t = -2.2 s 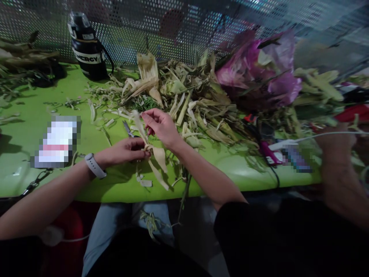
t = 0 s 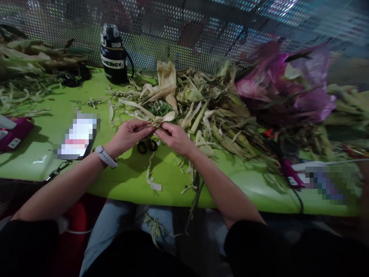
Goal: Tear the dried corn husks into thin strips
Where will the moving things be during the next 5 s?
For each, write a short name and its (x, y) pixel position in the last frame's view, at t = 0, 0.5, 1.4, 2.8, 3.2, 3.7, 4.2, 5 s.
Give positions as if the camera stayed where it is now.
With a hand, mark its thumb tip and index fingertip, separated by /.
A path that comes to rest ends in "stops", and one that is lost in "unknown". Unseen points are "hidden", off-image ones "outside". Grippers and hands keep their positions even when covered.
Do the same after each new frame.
pale corn husk strips: (155, 124) (156, 123) (152, 124) (158, 128) (159, 135) (159, 140) (161, 133) (157, 135)
left hand: (157, 130)/(154, 129) (156, 129)/(148, 135) (152, 125)/(150, 133) (159, 132)/(147, 141) (162, 135)/(155, 146) (167, 144)/(162, 153) (163, 134)/(160, 143) unknown
right hand: (154, 133)/(155, 135) (157, 122)/(163, 132) (152, 129)/(156, 134) (158, 120)/(164, 133) (171, 113)/(174, 122) (151, 132)/(152, 132) (159, 124)/(161, 137) (160, 125)/(166, 133)

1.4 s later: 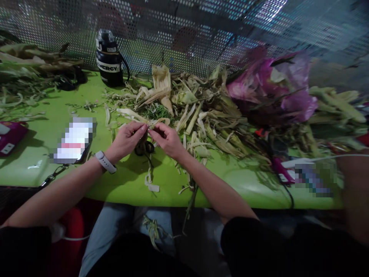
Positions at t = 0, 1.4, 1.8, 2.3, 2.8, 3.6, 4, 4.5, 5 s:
pale corn husk strips: (148, 126) (154, 130) (155, 138) (156, 142) (157, 136) (153, 138) (151, 129) (149, 128) (147, 126)
left hand: (149, 128)/(147, 135) (155, 134)/(144, 143) (158, 137)/(152, 148) (164, 146)/(159, 155) (159, 136)/(157, 145) unknown
right hand: (148, 131)/(152, 136) (154, 123)/(160, 135) (166, 116)/(169, 124) (147, 135)/(149, 134) (155, 127)/(157, 139) (156, 127)/(162, 135) (162, 123)/(161, 126) (155, 129)/(161, 138) (157, 128)/(163, 137)

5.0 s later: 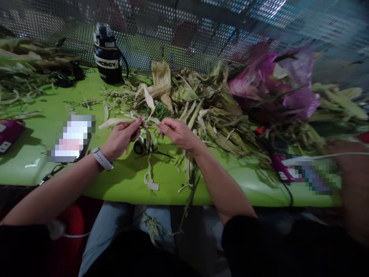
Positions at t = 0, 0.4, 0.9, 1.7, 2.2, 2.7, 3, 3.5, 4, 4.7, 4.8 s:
pale corn husk strips: (146, 124) (149, 124) (151, 126) (154, 128) (153, 131) (151, 148) (155, 149) (155, 142) (150, 132) (143, 124) (142, 124)
left hand: (145, 120)/(141, 132) (148, 125)/(146, 125) (148, 133)/(144, 140) (154, 131)/(153, 130) (154, 134)/(151, 137) (161, 147)/(155, 150) (161, 149)/(157, 151) (164, 145)/(161, 154) (147, 124)/(153, 131) (145, 121)/(143, 126) (142, 120)/(141, 124)
right hand: (156, 125)/(163, 135) (145, 131)/(152, 136) (150, 123)/(156, 132) (151, 122)/(157, 130) (151, 122)/(158, 132) (145, 135)/(149, 132) (144, 138)/(143, 131) (150, 125)/(154, 131) (158, 124)/(164, 133) (152, 128)/(155, 135) (154, 126)/(156, 134)

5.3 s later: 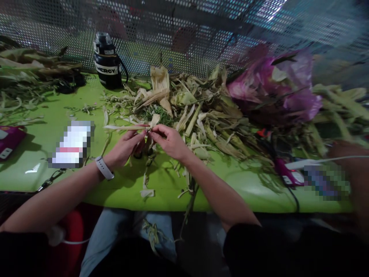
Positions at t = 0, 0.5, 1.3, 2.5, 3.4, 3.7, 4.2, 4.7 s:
pale corn husk strips: (148, 130) (147, 131) (149, 131) (156, 146) (152, 137) (148, 137) stops
left hand: (147, 132)/(147, 131) (149, 132)/(144, 141) (149, 135)/(145, 137) (160, 153)/(151, 160) (152, 137)/(147, 142) (148, 133)/(145, 138) (150, 137)/(148, 140) (149, 138)/(147, 136)
right hand: (147, 134)/(149, 137) (147, 133)/(150, 139) (151, 131)/(150, 137) (147, 128)/(149, 136) (147, 134)/(151, 137) (150, 139)/(150, 126) (155, 136)/(146, 130) (153, 137)/(145, 131)

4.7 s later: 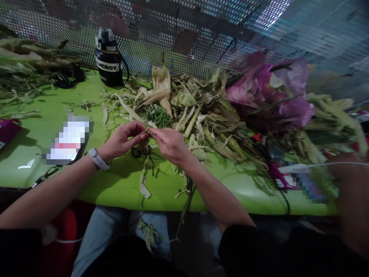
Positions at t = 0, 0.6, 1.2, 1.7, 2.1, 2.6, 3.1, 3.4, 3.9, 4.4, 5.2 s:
left hand: (149, 137)/(147, 135) (149, 137)/(146, 133) (149, 136)/(149, 134) (148, 130)/(144, 140) (145, 127)/(145, 131) (147, 130)/(144, 135) (147, 131)/(138, 139) (144, 134)/(132, 141) (149, 131)/(140, 140) (148, 132)/(141, 139) (149, 143)/(148, 132)
right hand: (153, 136)/(145, 130) (156, 133)/(146, 129) (152, 132)/(148, 125) (150, 133)/(147, 131) (148, 137)/(145, 126) (147, 137)/(142, 135) (147, 136)/(143, 137) (151, 136)/(147, 136) (146, 139)/(146, 140) (145, 140)/(144, 144) (145, 139)/(141, 140)

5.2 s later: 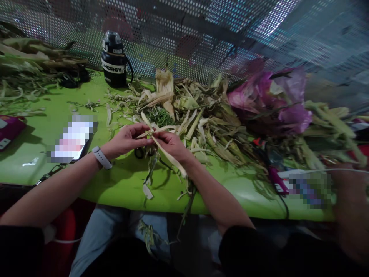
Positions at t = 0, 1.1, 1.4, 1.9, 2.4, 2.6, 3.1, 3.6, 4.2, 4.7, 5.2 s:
pale corn husk strips: (152, 135) (150, 135) (154, 142) (156, 148) (155, 149) (155, 149) (156, 148) (157, 138) (154, 142) (154, 141) (155, 134)
left hand: (154, 144)/(153, 133) (152, 139)/(150, 138) (154, 147)/(151, 148) (156, 153)/(153, 155) (154, 154)/(150, 158) (156, 154)/(152, 158) (159, 157)/(152, 157) (155, 140)/(149, 134) (154, 141)/(146, 135) (152, 139)/(144, 133) (152, 138)/(147, 139)
right hand: (150, 140)/(145, 141) (160, 137)/(163, 150) (161, 130)/(162, 136) (154, 132)/(154, 138) (150, 141)/(153, 144) (151, 139)/(155, 143) (152, 136)/(156, 141) (159, 140)/(158, 131) (157, 144)/(152, 144) (157, 143)/(153, 143) (157, 132)/(152, 127)

